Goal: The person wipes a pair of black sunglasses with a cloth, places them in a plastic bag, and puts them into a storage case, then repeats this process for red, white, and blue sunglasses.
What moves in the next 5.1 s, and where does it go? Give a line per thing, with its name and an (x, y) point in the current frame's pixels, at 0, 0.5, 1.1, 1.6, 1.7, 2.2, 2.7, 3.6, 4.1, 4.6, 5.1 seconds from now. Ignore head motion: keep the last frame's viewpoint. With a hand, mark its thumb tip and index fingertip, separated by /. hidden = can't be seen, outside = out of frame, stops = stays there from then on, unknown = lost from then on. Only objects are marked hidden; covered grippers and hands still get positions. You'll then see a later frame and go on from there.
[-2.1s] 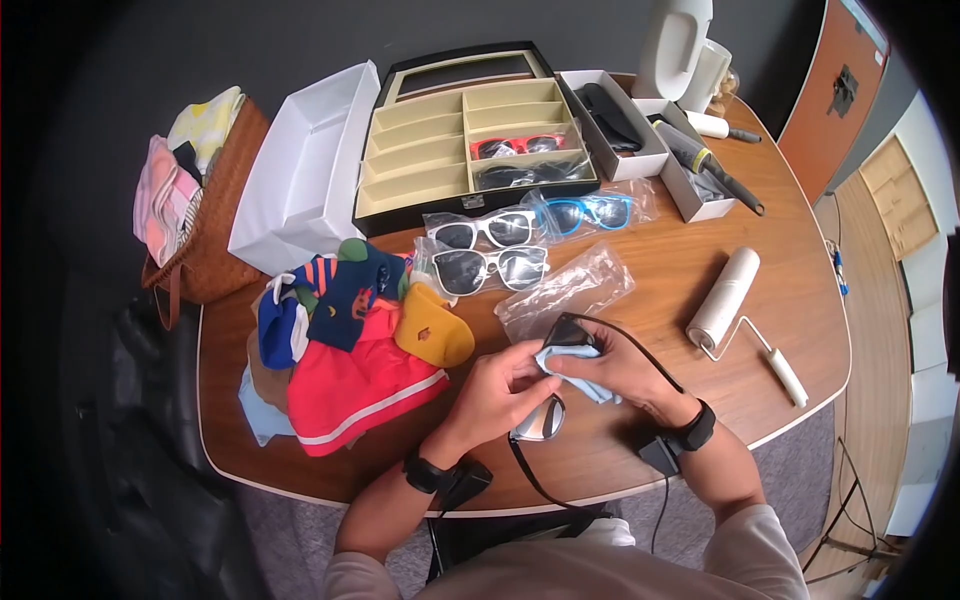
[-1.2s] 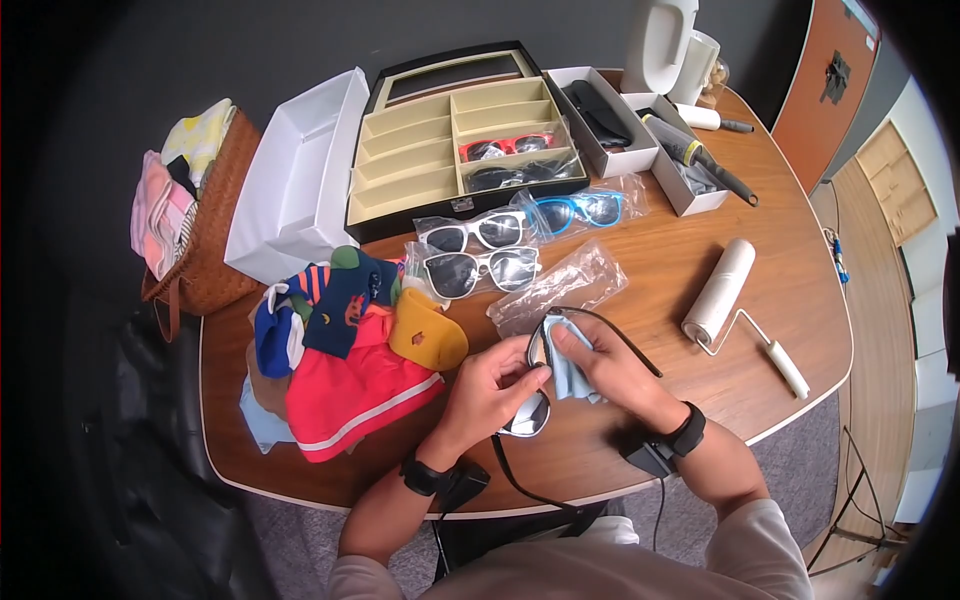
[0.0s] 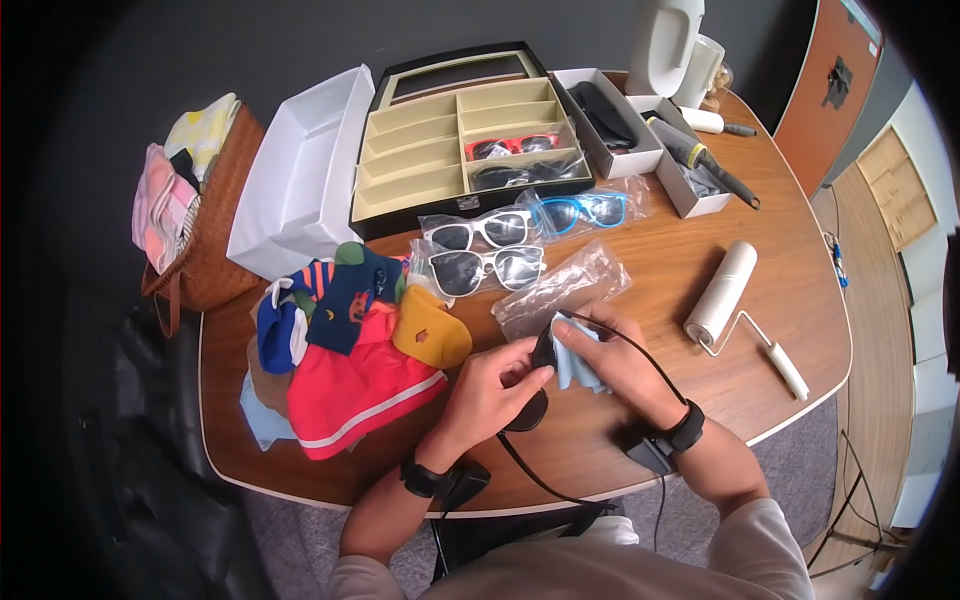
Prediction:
black sunglasses: (537, 374) (537, 370) (529, 357) (532, 359) (533, 359) (539, 368) (558, 358) (561, 363) (508, 308) (501, 306) (514, 310)
light blue cleaning cloth: (578, 355) (582, 352) (571, 366) (571, 362) (572, 359) (581, 350) (585, 341) (576, 344) (593, 326) (592, 343) (568, 371)
left hand: (548, 373)/(548, 342) (545, 367)/(544, 340) (529, 351)/(532, 328) (533, 355)/(536, 330) (535, 356)/(538, 331) (544, 367)/(548, 334) (560, 391)/(569, 350) (561, 396)/(577, 372) (523, 346)/(527, 314) (513, 345)/(514, 305) (523, 355)/(527, 311)
right hand: (559, 325)/(560, 331) (570, 322)/(560, 322) (558, 342)/(550, 295) (560, 334)/(553, 300) (563, 329)/(554, 302) (570, 317)/(564, 321) (576, 304)/(577, 310) (571, 316)/(571, 324) (598, 292)/(598, 289) (584, 317)/(587, 303) (548, 349)/(556, 345)

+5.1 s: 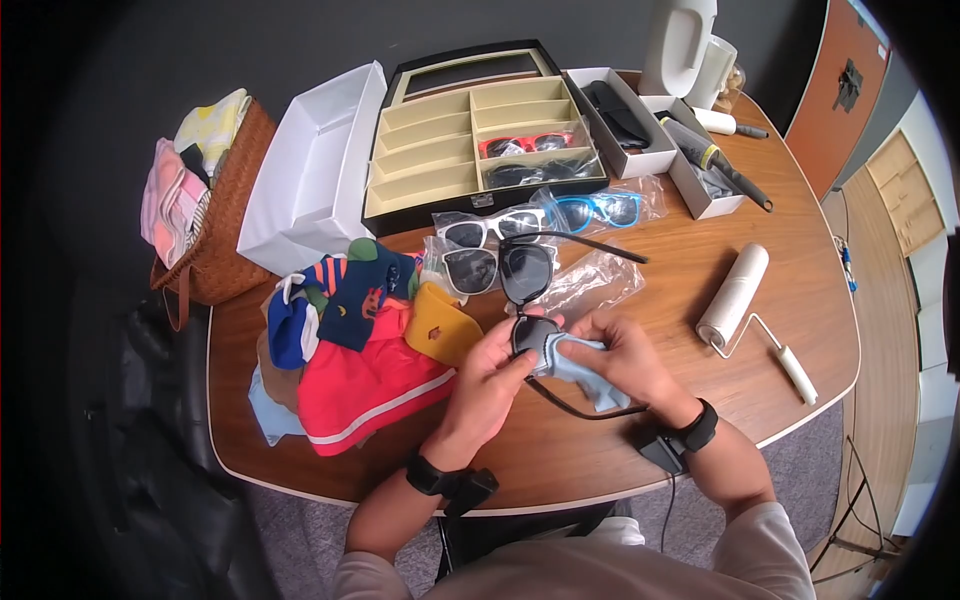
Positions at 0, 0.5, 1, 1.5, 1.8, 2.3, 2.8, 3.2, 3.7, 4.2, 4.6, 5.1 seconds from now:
black sunglasses: (528, 309) (539, 310) (522, 304) (534, 308) (538, 310) (541, 313) (561, 324) (555, 323) (551, 321) (556, 325) (555, 323) (564, 330)
light blue cleaning cloth: (581, 371) (584, 370) (590, 364) (590, 372) (584, 366) (584, 363) (588, 380) (588, 391) (583, 378) (588, 392) (583, 381) (582, 384)
left hand: (537, 354)/(541, 309) (547, 362)/(553, 312) (533, 349)/(538, 306) (540, 356)/(547, 312) (546, 358)/(551, 314) (546, 362)/(555, 317) (566, 377)/(574, 330) (564, 368)/(571, 330) (558, 372)/(565, 330) (562, 375)/(570, 334) (566, 378)/(569, 335) (572, 388)/(575, 342)
right hand: (562, 348)/(569, 345) (560, 343)/(576, 342) (576, 343)/(575, 341) (570, 356)/(566, 344) (568, 343)/(578, 328) (564, 338)/(591, 327) (554, 351)/(584, 336) (553, 374)/(555, 331) (562, 349)/(555, 331) (553, 375)/(550, 334) (555, 354)/(557, 335) (551, 363)/(560, 343)

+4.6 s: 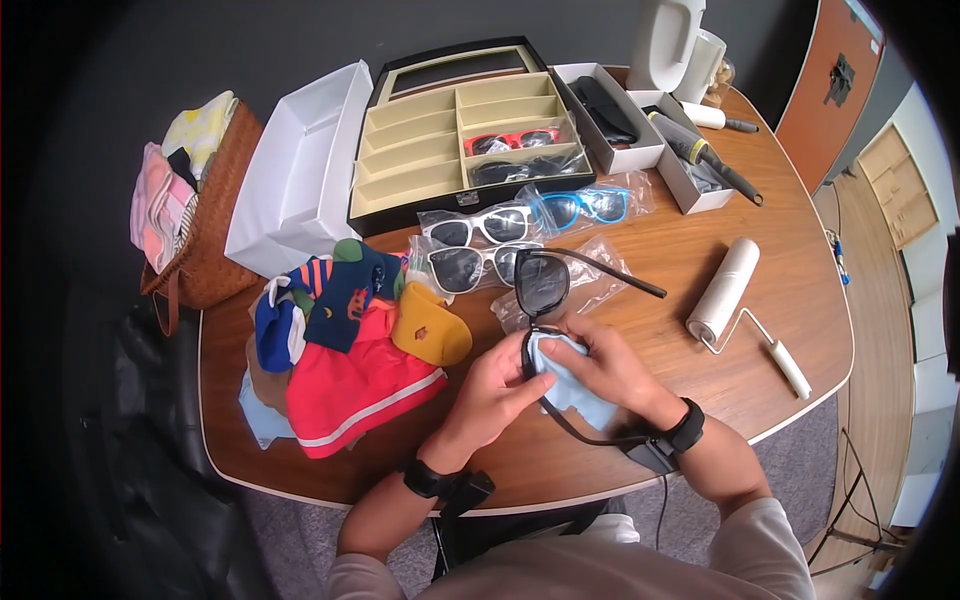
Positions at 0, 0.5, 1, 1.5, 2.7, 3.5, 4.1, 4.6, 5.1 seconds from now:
black sunglasses: (542, 321) (551, 328) (539, 331) (533, 329) (524, 321) (538, 335) (532, 359) (548, 378) (554, 385)
light blue cleaning cloth: (571, 379) (570, 382) (565, 396) (562, 386) (610, 318) (583, 343) (578, 349) (586, 346) (579, 353)
left hand: (553, 376)/(556, 333) (559, 386)/(562, 340) (533, 349)/(553, 337) (521, 339)/(540, 339) (516, 333)/(534, 332) (530, 345)/(549, 343) (533, 347)/(540, 337) (552, 367)/(551, 366) (561, 377)/(560, 369)
right hand: (542, 352)/(544, 333) (538, 362)/(547, 341) (536, 387)/(540, 329) (545, 364)/(540, 334) (621, 278)/(612, 289) (567, 318)/(568, 323) (566, 320)/(565, 339) (567, 317)/(570, 326) (560, 326)/(557, 327)

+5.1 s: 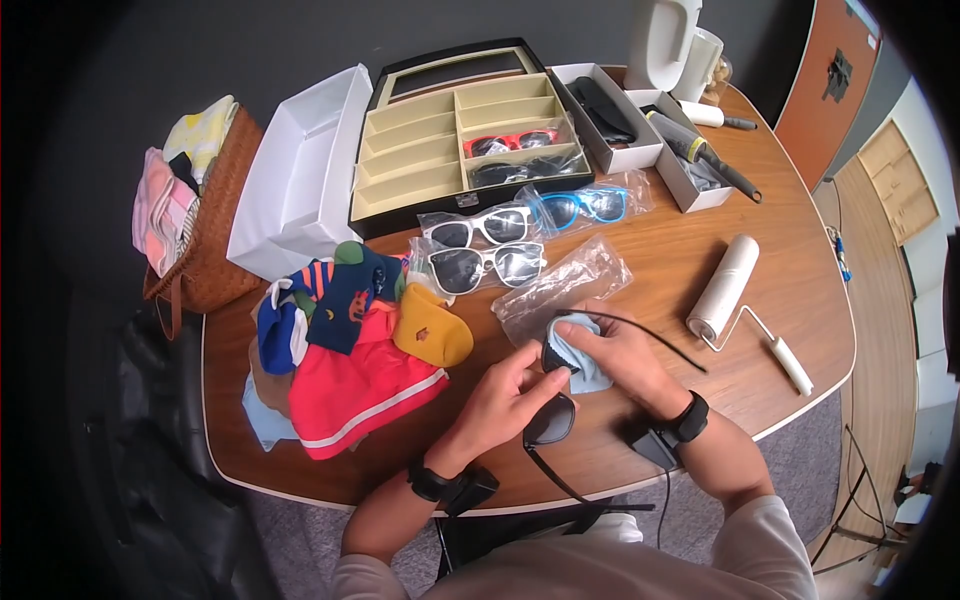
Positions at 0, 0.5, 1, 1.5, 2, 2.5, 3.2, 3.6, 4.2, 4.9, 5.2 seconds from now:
black sunglasses: (555, 384) (552, 375) (555, 372) (551, 368) (514, 338) (503, 323) (542, 338) (527, 330) (531, 333) (518, 325) (517, 325)
light blue cleaning cloth: (579, 352) (575, 353) (576, 353) (565, 359) (598, 310) (570, 371) (566, 382) (551, 382) (554, 387) (557, 376) (550, 391)
left hand: (562, 376)/(561, 369) (560, 374)/(568, 362) (563, 381)/(572, 366) (551, 379)/(561, 364) (520, 338)/(533, 319) (503, 326)/(516, 293) (551, 362)/(558, 317) (529, 346)/(533, 304) (528, 341)/(537, 304) (517, 335)/(530, 302) (514, 332)/(524, 298)
right hand: (560, 326)/(557, 327) (555, 335)/(562, 327) (556, 335)/(557, 318) (542, 355)/(556, 332) (608, 282)/(604, 284) (551, 346)/(559, 356) (534, 368)/(545, 335) (531, 382)/(535, 323) (529, 382)/(534, 331) (541, 361)/(544, 341) (531, 380)/(541, 358)

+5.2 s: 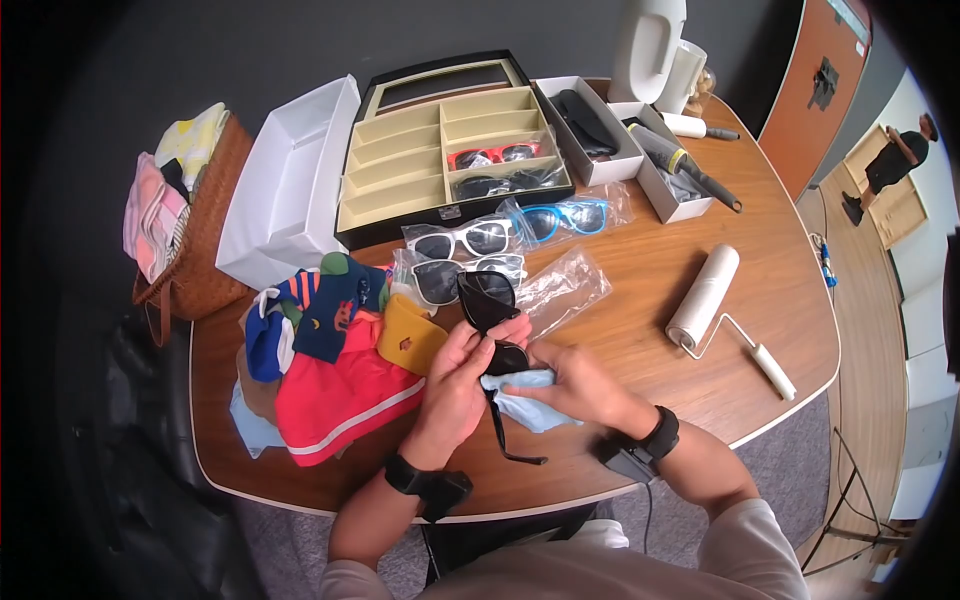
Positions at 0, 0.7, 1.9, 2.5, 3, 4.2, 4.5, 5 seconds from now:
black sunglasses: (497, 334) (502, 340) (519, 378) (535, 340) (535, 343) (514, 338) (522, 333) (536, 332)
light blue cleaning cloth: (530, 399) (534, 389) (653, 264) stops
left hand: (493, 342)/(504, 308) (502, 348)/(515, 312) (524, 381)/(546, 375) (434, 312)/(512, 320) (453, 332)/(514, 321) (490, 336)/(481, 315) (492, 339)/(484, 315) (487, 338)/(492, 317)
right hand: (511, 388)/(520, 367) (524, 351)/(532, 369) (573, 311)/(529, 312) (615, 276)/(587, 299) (564, 309)/(569, 289) (548, 333)/(548, 298) (561, 312)/(561, 283) (573, 303)/(567, 281)

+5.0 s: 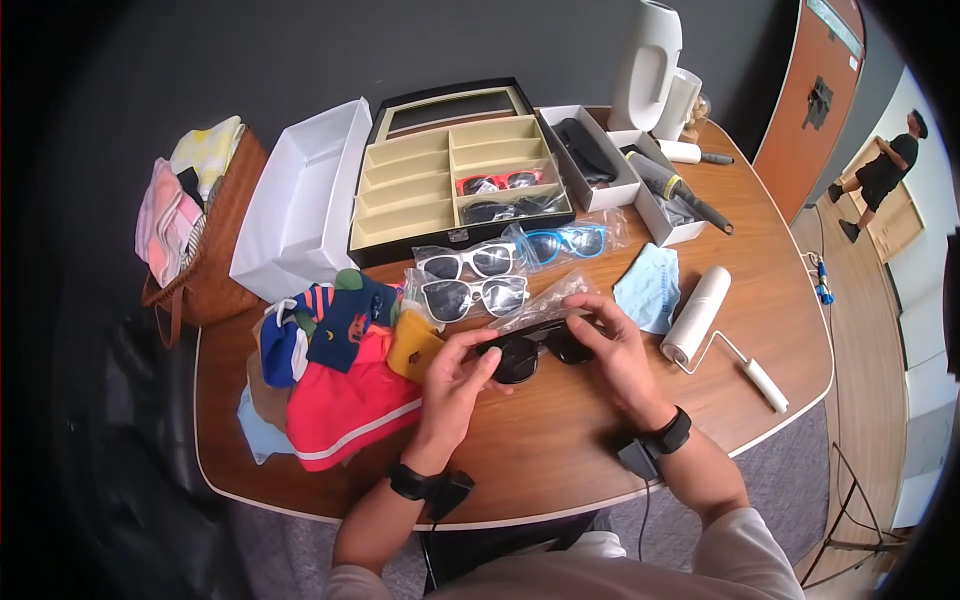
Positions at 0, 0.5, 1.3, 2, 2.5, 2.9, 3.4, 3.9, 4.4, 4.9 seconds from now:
black sunglasses: (538, 346) (530, 346) (602, 285) (605, 311) (593, 304) (599, 327) (590, 356) (557, 362) (547, 394) (502, 376)
clear plastic bag: (546, 306) (546, 306) (526, 388) (498, 356) (498, 355) (483, 355) (479, 342) (464, 344) (480, 348) (451, 357)
left hand: (493, 352)/(497, 333) (461, 340)/(481, 333) (545, 457)/(569, 396) (533, 393)/(518, 355) (545, 412)/(527, 373) (536, 385)/(506, 377) (513, 370)/(511, 367) (509, 375)/(489, 353) (507, 385)/(504, 377) (531, 399)/(531, 386)
right hand: (572, 321)/(567, 300) (552, 356)/(554, 322) (645, 269)/(636, 268) (659, 271)/(635, 274) (644, 273)/(635, 272) (635, 280)/(626, 285) (623, 292)/(612, 301) (591, 358)/(611, 348) (540, 406)/(558, 390) (537, 387)/(529, 349)

